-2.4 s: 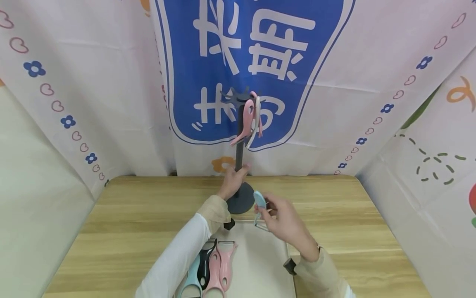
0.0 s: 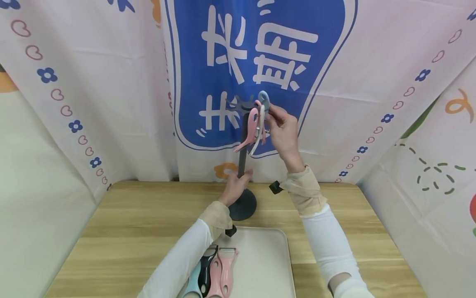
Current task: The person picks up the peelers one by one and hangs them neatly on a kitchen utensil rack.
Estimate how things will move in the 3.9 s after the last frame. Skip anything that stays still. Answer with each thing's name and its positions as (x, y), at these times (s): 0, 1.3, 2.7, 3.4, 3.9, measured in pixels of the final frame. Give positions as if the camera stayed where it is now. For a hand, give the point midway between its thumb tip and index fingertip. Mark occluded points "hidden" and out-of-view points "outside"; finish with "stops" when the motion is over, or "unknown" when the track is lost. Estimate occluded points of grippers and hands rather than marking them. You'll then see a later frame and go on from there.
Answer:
light blue peeler: (264, 109) (249, 102) stops
left hand: (242, 178) (241, 178) (243, 176) (228, 182) (222, 203)
right hand: (258, 109) (249, 115) (255, 129) (242, 152) (228, 162)

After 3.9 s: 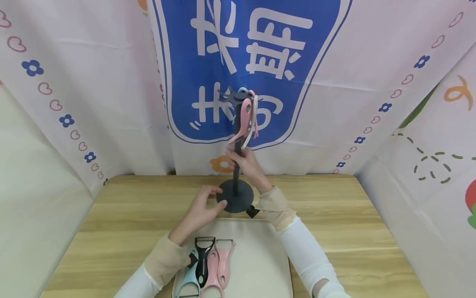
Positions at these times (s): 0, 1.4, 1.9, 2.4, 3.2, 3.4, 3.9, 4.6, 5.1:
light blue peeler: (190, 276) (193, 266) (193, 264) (192, 261) (198, 221) (201, 209) (208, 177) (219, 134) (232, 122)
left hand: (218, 196) (187, 273) (187, 271) (186, 263) (193, 220) (196, 210) (203, 177) (213, 134) (224, 121)

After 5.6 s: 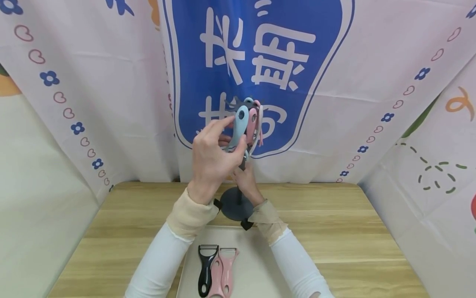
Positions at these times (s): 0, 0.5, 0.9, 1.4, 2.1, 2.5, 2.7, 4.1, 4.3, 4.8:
black peeler: (206, 269) (206, 269) (206, 269) (206, 269) (208, 272) (208, 271) (207, 271) (200, 261) (201, 251) (206, 225)
left hand: (233, 127) (232, 129) (229, 131) (222, 171) (210, 248) (209, 263) (208, 264) (194, 255) (195, 249) (204, 227)

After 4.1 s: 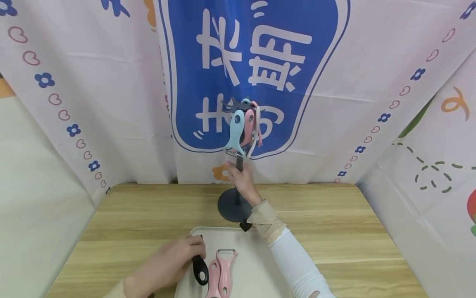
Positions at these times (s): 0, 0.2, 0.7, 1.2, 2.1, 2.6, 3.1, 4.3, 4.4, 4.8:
black peeler: (198, 263) (199, 253) (203, 227) (206, 193) (209, 146) (213, 132) (214, 129) (224, 129) stops
left hand: (191, 257) (192, 251) (202, 228) (202, 196) (203, 147) (206, 134) (208, 130) (216, 132) stops

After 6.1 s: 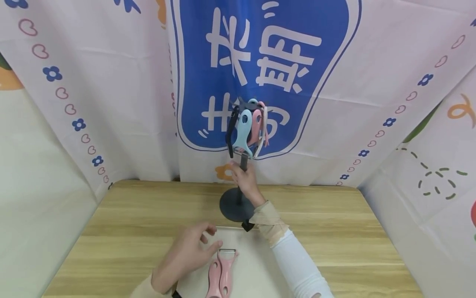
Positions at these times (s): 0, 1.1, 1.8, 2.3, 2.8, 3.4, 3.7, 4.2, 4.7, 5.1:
pink peeler: (214, 281) (211, 272) (210, 267) (205, 254) (204, 240) (204, 211) (207, 190) (212, 156) (213, 134) (217, 119)
left hand: (214, 238) (203, 275) (202, 269) (203, 252) (204, 230) (202, 206) (203, 186) (207, 154) (208, 131) (212, 118)

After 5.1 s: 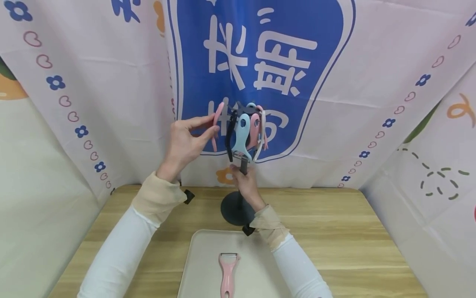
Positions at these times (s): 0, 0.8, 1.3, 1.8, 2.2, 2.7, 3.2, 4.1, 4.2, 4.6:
pink peeler: (216, 123) (224, 119) (228, 119) (227, 120) (225, 126) stops
left hand: (211, 122) (219, 118) (222, 121) (222, 123) (219, 124) (210, 168) (219, 227) (221, 276) stops

